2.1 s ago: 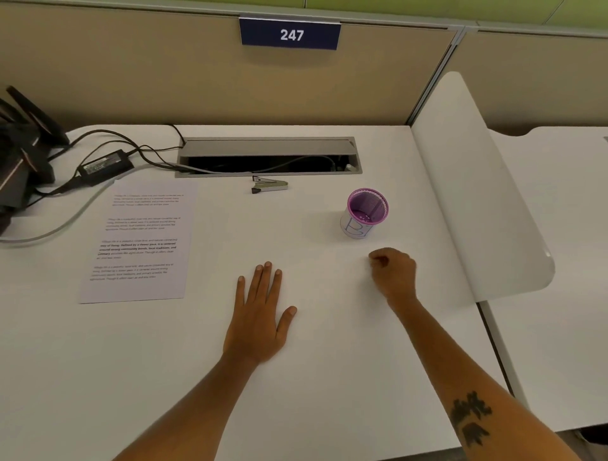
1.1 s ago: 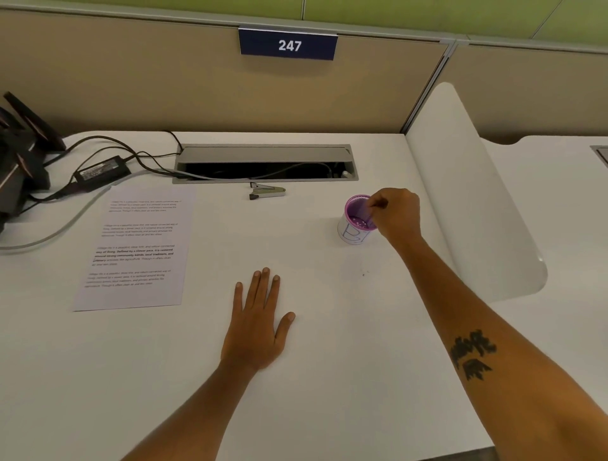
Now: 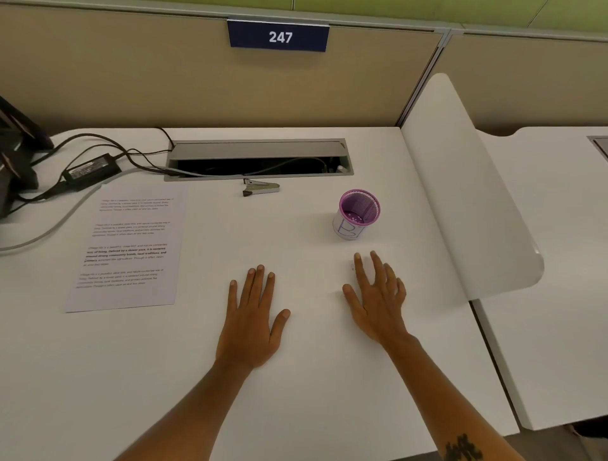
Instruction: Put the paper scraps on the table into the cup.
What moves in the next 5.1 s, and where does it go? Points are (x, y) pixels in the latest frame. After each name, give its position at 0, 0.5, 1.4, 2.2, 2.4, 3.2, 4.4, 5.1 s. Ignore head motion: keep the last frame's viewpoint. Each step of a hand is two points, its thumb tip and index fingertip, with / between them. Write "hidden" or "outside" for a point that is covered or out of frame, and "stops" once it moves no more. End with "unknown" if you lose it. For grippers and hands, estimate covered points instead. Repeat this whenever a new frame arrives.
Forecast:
tiny paper scrap: hidden hidden hidden hidden (352, 262) (347, 262) (364, 200) (366, 198)
right hand: (349, 287)/(359, 258) (356, 278)/(362, 252) (339, 289)/(363, 265) (351, 265)/(355, 264) (352, 265)/(352, 266) (357, 266)/(355, 269) (371, 200)/(369, 199) (377, 199)/(370, 195)

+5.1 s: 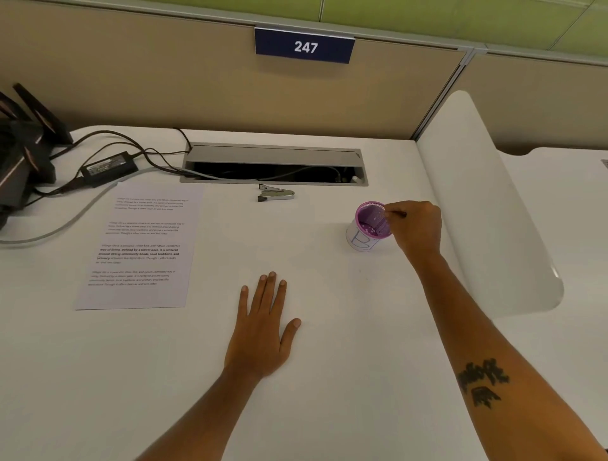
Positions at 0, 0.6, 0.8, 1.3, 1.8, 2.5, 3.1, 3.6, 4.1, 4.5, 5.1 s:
tiny paper scrap: hidden (361, 270) (361, 270) (361, 270) (360, 268) (357, 266) (359, 266) (383, 209) (380, 215) hidden hidden
right hand: (394, 213)/(388, 208) (373, 287)/(385, 274) (349, 299)/(376, 283) (364, 284)/(371, 268) (356, 269)/(363, 267) (361, 269)/(361, 272) (366, 271)/(364, 271) (388, 208)/(388, 215) (386, 214)/(385, 211) (374, 270)/(373, 267) (364, 272)/(362, 274)

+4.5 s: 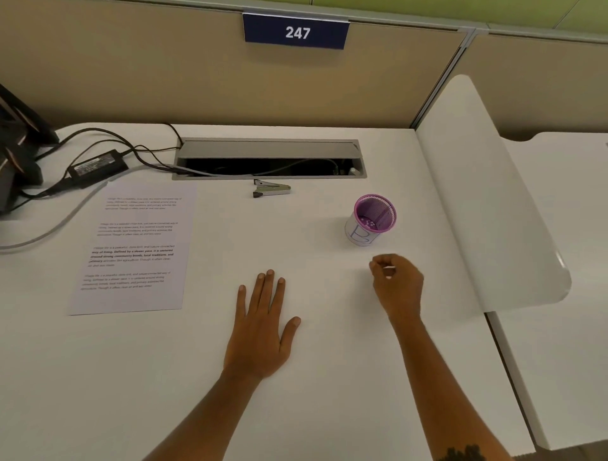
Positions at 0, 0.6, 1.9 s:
tiny paper scrap: hidden (359, 265) (381, 199)
right hand: (374, 265)/(373, 263) (365, 267)/(362, 269) (390, 201)/(385, 200)

